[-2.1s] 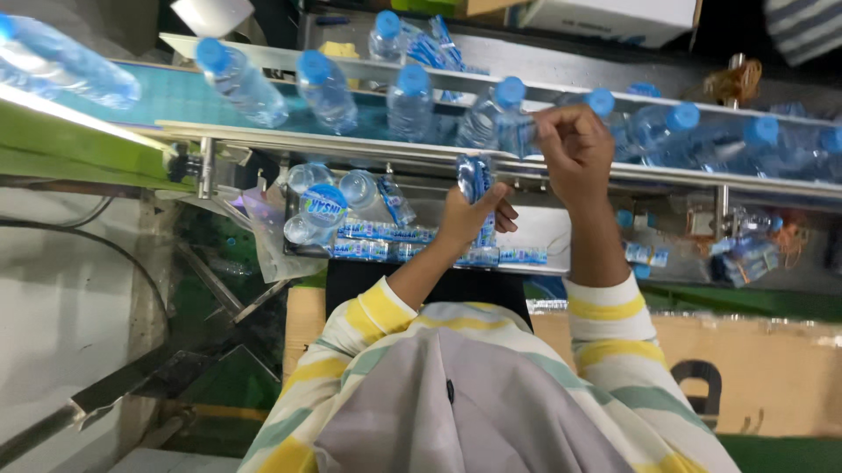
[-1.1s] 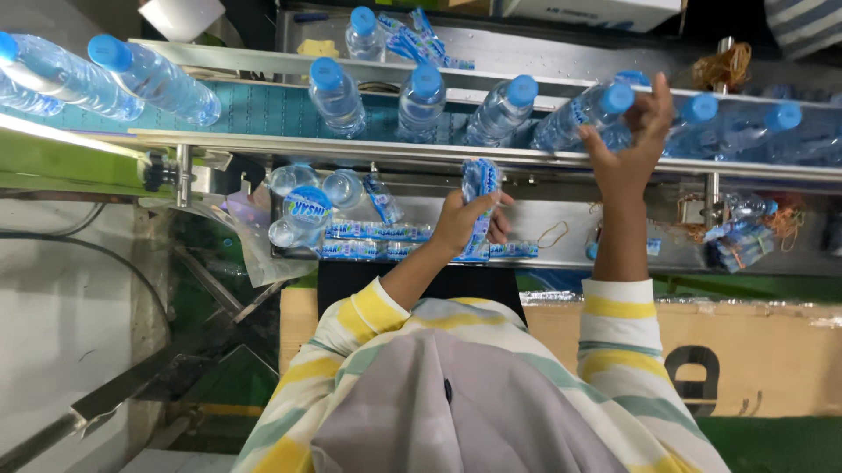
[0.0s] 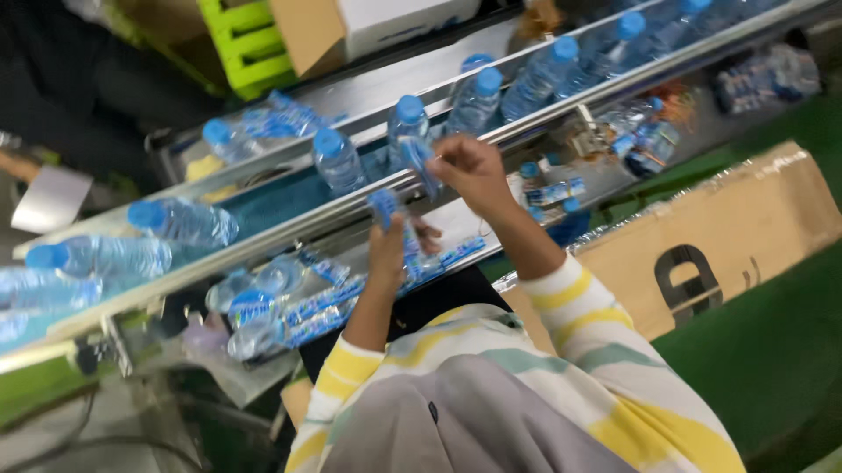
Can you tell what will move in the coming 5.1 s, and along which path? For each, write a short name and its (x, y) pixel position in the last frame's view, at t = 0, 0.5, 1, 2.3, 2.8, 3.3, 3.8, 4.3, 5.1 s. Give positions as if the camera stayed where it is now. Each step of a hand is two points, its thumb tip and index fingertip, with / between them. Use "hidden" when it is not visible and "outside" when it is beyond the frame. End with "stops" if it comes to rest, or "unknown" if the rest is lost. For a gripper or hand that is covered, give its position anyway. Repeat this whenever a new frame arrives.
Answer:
bundle of blue bottle labels: (392, 223) (396, 219) (401, 216) (403, 213) (406, 219) (397, 212) (401, 210) (407, 206) (405, 203)
blue label sleeve: (421, 166) (453, 99) hidden hidden hidden hidden hidden hidden hidden
blue label sleeve: hidden hidden hidden hidden (443, 146) (466, 101) hidden hidden hidden
blue label sleeve: hidden hidden hidden hidden hidden hidden (445, 185) (491, 101) hidden
left hand: (398, 208)/(426, 226) (415, 216)/(421, 232) (424, 208)/(420, 193) (426, 211)/(431, 205) (430, 210)/(434, 221) (423, 202)/(428, 203) (426, 199)/(431, 214) (426, 212)/(437, 206) (433, 196)/(433, 228)
right hand: (426, 162)/(434, 154) (439, 106)/(444, 67) (458, 107)/(534, 41) (532, 89)/(609, 52) (466, 146)/(465, 144) (433, 124)/(467, 56) (455, 171)/(458, 178) (463, 102)/(488, 47) (446, 162)/(447, 159)

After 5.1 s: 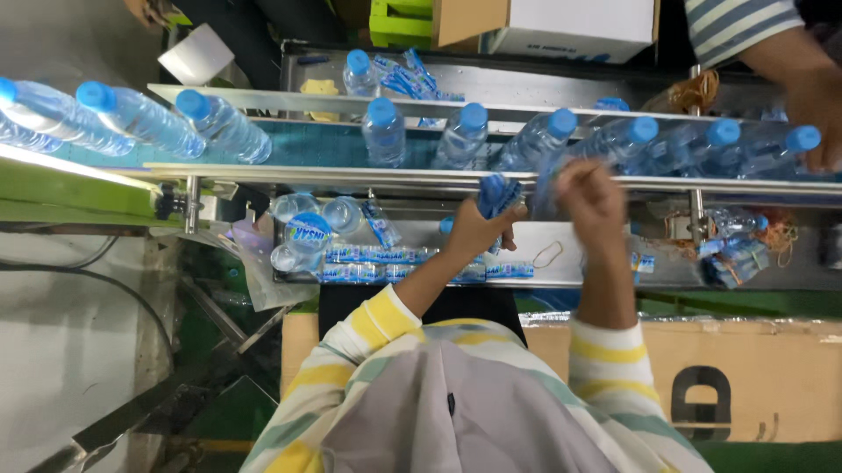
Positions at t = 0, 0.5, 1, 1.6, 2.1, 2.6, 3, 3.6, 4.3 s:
bundle of blue bottle labels: (496, 204) (485, 203) (469, 199) (478, 209) (489, 217) (465, 208) (455, 208) (461, 212) (457, 216)
blue label sleeve: hidden hidden (519, 213) (577, 156) (629, 148) hidden hidden hidden hidden
left hand: (526, 209)/(510, 238) (512, 211)/(515, 205) (502, 202)/(494, 211) (510, 213)/(508, 219) (495, 215)/(516, 229) (502, 207)/(488, 217) (482, 201)/(472, 218) (473, 216)/(488, 212) (483, 204)/(484, 225)
right hand: (555, 184)/(558, 181) (569, 151)/(656, 85) (516, 213)/(522, 207) (580, 164)/(586, 166) (597, 133)/(665, 92) (569, 187)/(626, 168) (477, 231)/(484, 212) (541, 127)/(561, 100) (487, 199)/(492, 189)

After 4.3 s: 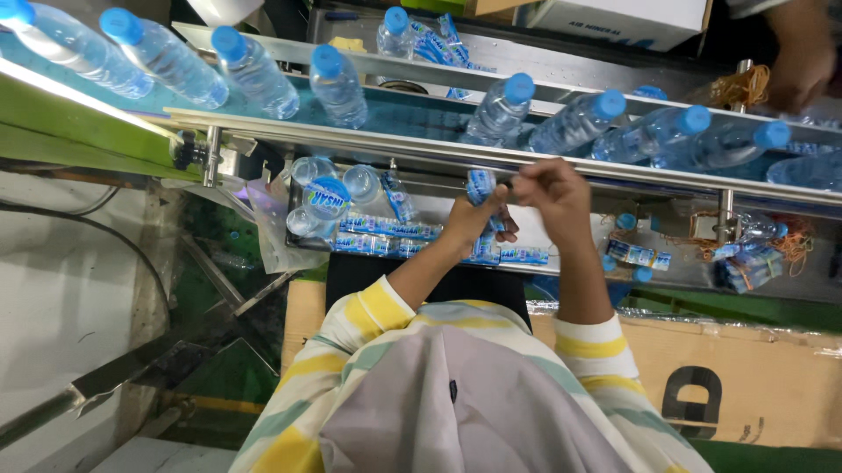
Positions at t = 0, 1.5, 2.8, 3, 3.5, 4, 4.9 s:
bundle of blue bottle labels: (483, 198) (501, 214) (484, 214) (491, 212) (498, 201) (503, 216) (502, 207)
left hand: (512, 188)/(508, 210) (520, 215)/(522, 196) (502, 204)/(509, 221) (512, 217)/(523, 206) (529, 203)/(519, 212) (523, 201)/(526, 231) (529, 207)/(527, 215)
right hand: (518, 183)/(524, 174) (661, 120)/(722, 94) (604, 127)/(617, 125) (607, 103)/(632, 88) (610, 168)/(685, 144) (606, 165)/(609, 162) (609, 135)/(709, 100)

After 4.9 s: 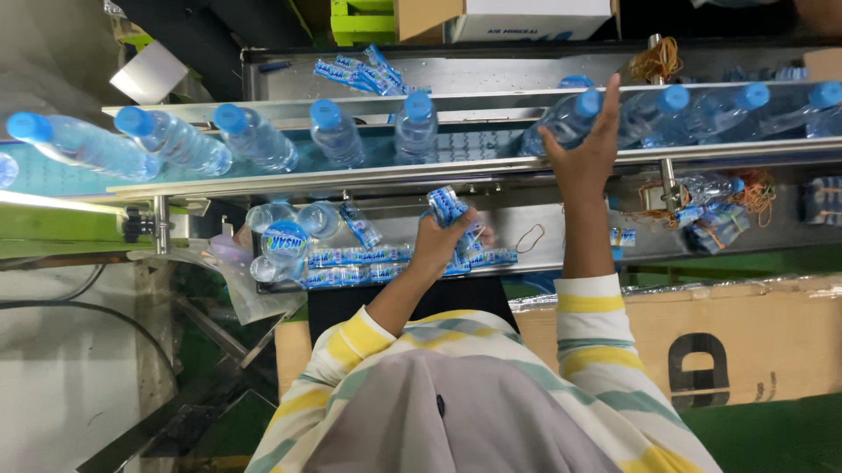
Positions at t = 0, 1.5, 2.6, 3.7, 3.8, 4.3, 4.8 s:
bundle of blue bottle labels: (453, 217) (443, 229) (441, 223) (439, 223) (443, 223) (436, 215) (431, 212)
blue label sleeve: hidden hidden hidden (547, 116) (539, 95) hidden hidden
left hand: (476, 212)/(478, 220) (457, 216)/(471, 238) (456, 216)/(469, 225) (446, 202)/(471, 219) (452, 205)/(474, 222) (459, 213)/(464, 201) (455, 206)/(459, 214)
right hand: (540, 128)/(616, 80) (503, 106)/(514, 101) (482, 134)/(494, 127) (549, 127)/(547, 128) (534, 99)/(542, 106) (540, 127)/(620, 81) (473, 205)/(478, 203)

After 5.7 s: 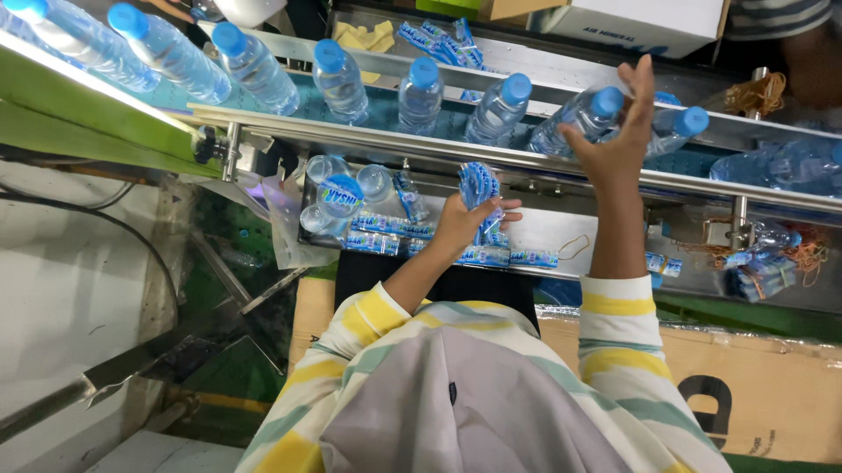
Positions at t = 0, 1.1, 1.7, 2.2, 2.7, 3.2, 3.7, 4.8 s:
bundle of blue bottle labels: (482, 194) (483, 203) (479, 210) (486, 208) (487, 205) (481, 206) (523, 214) (529, 203)
left hand: (499, 197)/(502, 195) (507, 206)/(507, 218) (502, 204)/(507, 225) (496, 219)/(515, 209) (524, 211)/(510, 217) (508, 199)/(496, 220) (543, 201)/(550, 223) (570, 206)/(549, 226)
right hand: (560, 126)/(650, 62) (665, 145)/(777, 151) (651, 134)/(656, 137) (634, 137)/(734, 93) (517, 218)/(525, 217) (505, 234)/(507, 203) (648, 173)/(649, 171) (582, 211)/(590, 203)

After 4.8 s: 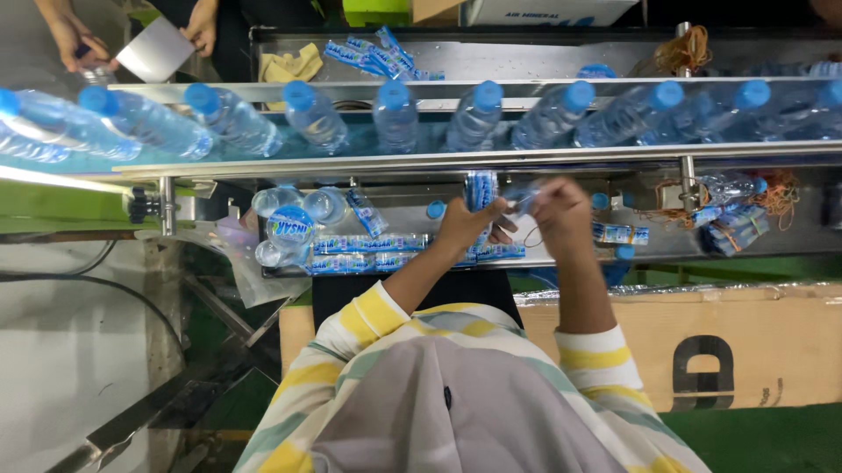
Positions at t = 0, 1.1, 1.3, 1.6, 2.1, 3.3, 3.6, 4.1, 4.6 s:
blue label sleeve: hidden hidden (503, 211) (626, 84) hidden hidden hidden hidden hidden
left hand: (520, 196)/(507, 219) (498, 199)/(493, 202) (504, 200)/(499, 217) (500, 199)/(505, 226) (487, 193)/(492, 206) (492, 224)/(494, 219) (497, 203)/(497, 204) (482, 190)/(494, 220) (497, 206)/(504, 193)
right hand: (532, 200)/(540, 190) (522, 199)/(531, 176) (524, 192)/(530, 191) (612, 102)/(618, 109) (593, 114)/(713, 86) (590, 120)/(659, 60) (610, 124)/(722, 80) (571, 134)/(580, 132) (567, 117)/(661, 61)

